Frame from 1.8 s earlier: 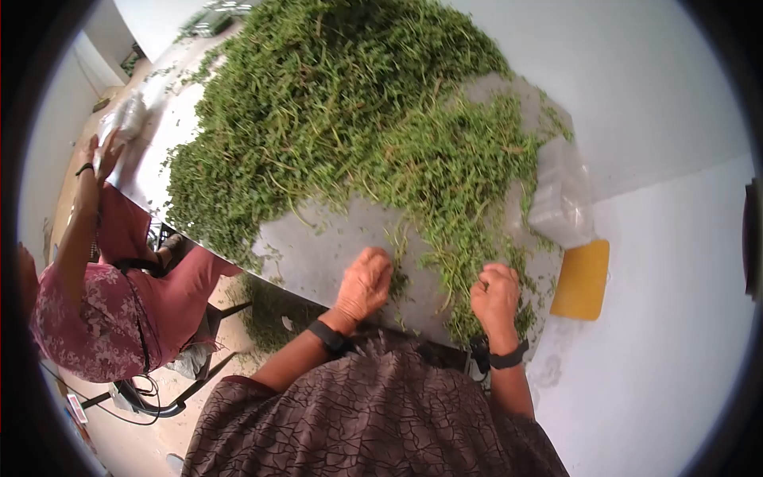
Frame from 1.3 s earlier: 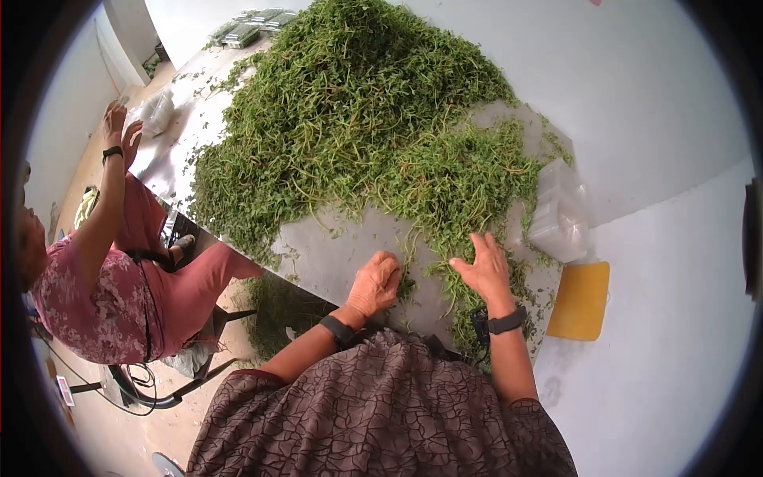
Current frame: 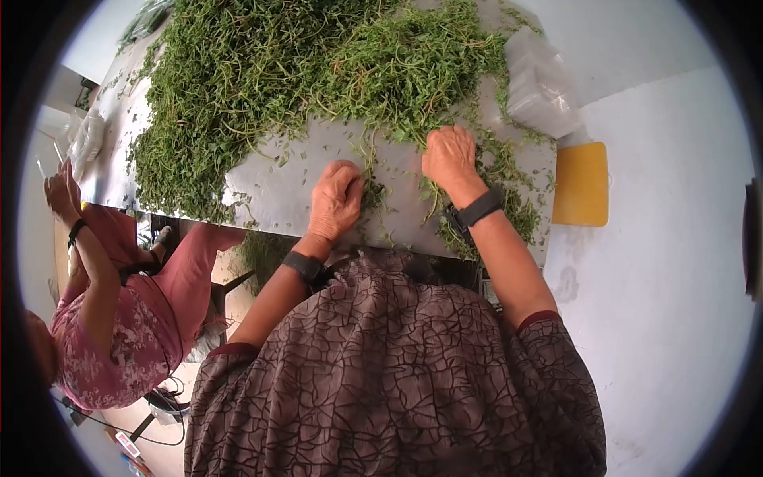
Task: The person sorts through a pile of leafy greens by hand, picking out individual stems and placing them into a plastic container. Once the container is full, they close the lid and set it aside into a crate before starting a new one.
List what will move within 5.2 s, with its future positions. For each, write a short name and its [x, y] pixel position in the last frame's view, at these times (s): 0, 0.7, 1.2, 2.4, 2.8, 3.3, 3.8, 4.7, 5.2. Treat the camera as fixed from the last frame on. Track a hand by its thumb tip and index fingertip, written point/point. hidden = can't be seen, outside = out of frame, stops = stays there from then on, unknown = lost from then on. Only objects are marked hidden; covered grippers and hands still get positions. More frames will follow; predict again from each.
small pile of leaf scraps: [491, 197] [470, 197] [478, 201] [471, 190] [480, 199] stops
right hand: [429, 152]/[434, 148] [490, 226]/[489, 207] [512, 206]/[516, 206] [479, 210]/[496, 215] [529, 194]/[531, 200] [498, 194]/[504, 201] [513, 116]/[508, 114] [496, 147]/[499, 152] [474, 152]/[482, 155]

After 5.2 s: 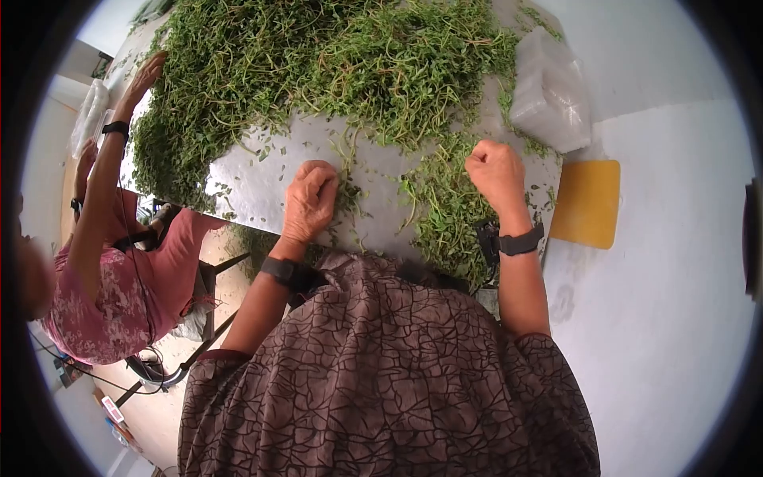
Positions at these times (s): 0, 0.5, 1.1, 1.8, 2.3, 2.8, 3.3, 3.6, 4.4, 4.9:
small pile of leaf scraps: [451, 212] [446, 216] [445, 223] [481, 227] [481, 227] [481, 227] [481, 227] [490, 230] [494, 238] [480, 227]
small bunch of green sprigs: [349, 194] [349, 194] [349, 194] [393, 186] [426, 180] [409, 185] [450, 216] [451, 217] [413, 183] [342, 186]
left hand: [332, 182]/[333, 177] [333, 181]/[332, 177] [332, 181]/[332, 177] [383, 188]/[396, 173] [433, 191]/[432, 185] [404, 206]/[416, 196] [428, 211]/[446, 199] [436, 211]/[448, 202] [397, 182]/[404, 163] [346, 197]/[328, 169]
right hand: [465, 160]/[475, 163] [447, 156]/[459, 145] [454, 199]/[468, 187] [515, 209]/[522, 217] [523, 240]/[525, 254] [494, 254]/[500, 259] [490, 269]/[494, 275] [493, 251]/[498, 259] [478, 273]/[485, 276] [492, 261]/[498, 264]

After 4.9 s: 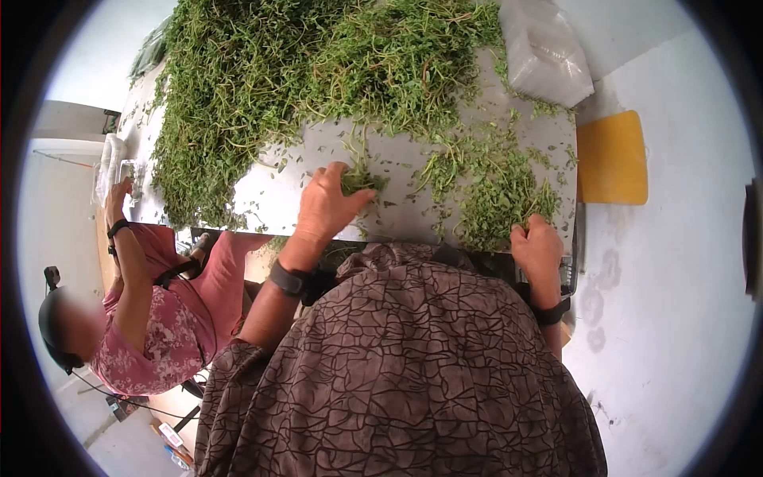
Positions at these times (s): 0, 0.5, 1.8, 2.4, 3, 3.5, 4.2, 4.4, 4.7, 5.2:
small pile of leaf scraps: [498, 193] [512, 183] [501, 188] [501, 238] [482, 231] [467, 225] hidden hidden hidden hidden
small bunch of green sprigs: [360, 181] [418, 161] [441, 169] hidden hidden hidden hidden hidden hidden hidden
left hand: [365, 190]/[344, 168] [437, 181]/[431, 173] [417, 193]/[423, 183] [334, 175]/[336, 168] [335, 186]/[334, 180] stops
right hand: [522, 229]/[530, 232] [499, 209]/[509, 213] [511, 186]/[512, 167] [491, 247]/[484, 225] [446, 149]/[447, 128] [494, 221]/[488, 217] [491, 241]/[498, 218] [441, 221]/[442, 192] [391, 208]/[384, 182] [502, 234]/[503, 220]

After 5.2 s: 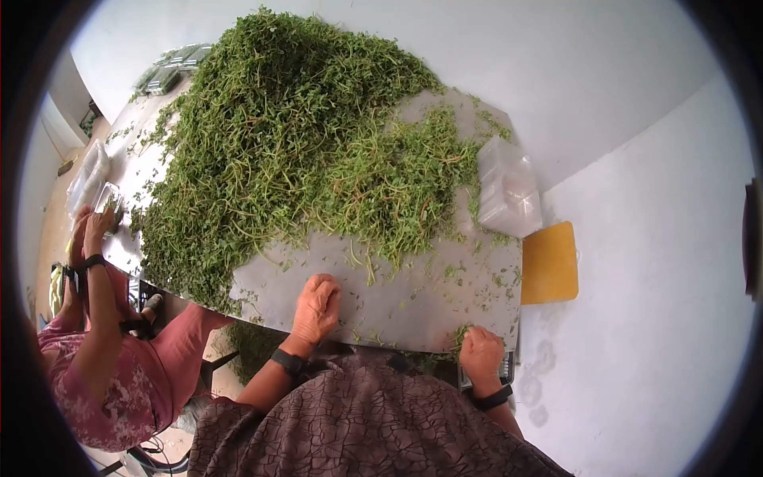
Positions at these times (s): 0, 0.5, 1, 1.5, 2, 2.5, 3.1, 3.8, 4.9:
medium heap of leafy greens: [397, 181] [397, 181] [389, 188] [389, 201] [408, 207] [421, 209] stops
right hand: [466, 338]/[467, 327] [451, 179]/[463, 161] [411, 160]/[419, 148] [400, 180]/[398, 153] [398, 210]/[391, 202] [444, 219]/[440, 206] [506, 219]/[512, 207] [510, 209]/[511, 211] [513, 212]/[515, 211]

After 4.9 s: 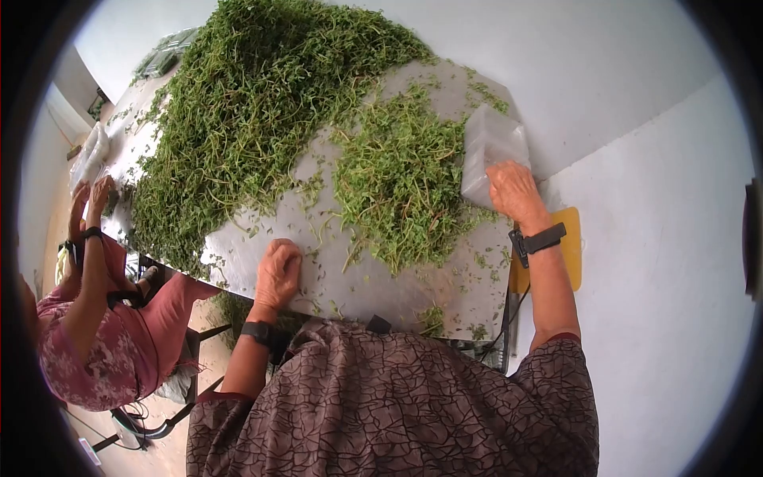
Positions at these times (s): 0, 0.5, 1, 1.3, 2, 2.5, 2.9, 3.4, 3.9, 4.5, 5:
right hand: [496, 183]/[498, 182] [498, 183]/[500, 180] [501, 175]/[494, 166] [503, 192]/[508, 187] [471, 280]/[472, 284] [476, 281]/[476, 285] [475, 280]/[476, 282] [467, 295]/[468, 283] [459, 323]/[462, 308] stops

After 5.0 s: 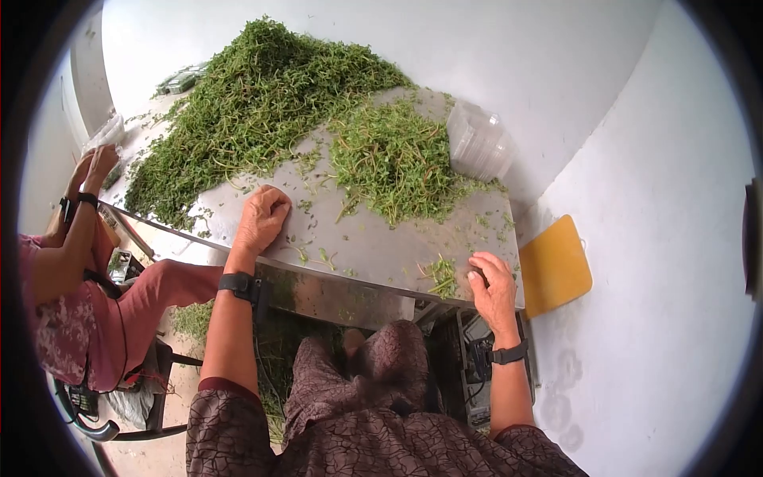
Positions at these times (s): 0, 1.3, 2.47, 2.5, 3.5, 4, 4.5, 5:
right hand: [473, 277]/[474, 263] [473, 276]/[476, 263] [485, 263]/[485, 250] [490, 255]/[490, 242] [490, 139]/[495, 145] [496, 137]/[499, 139] stops

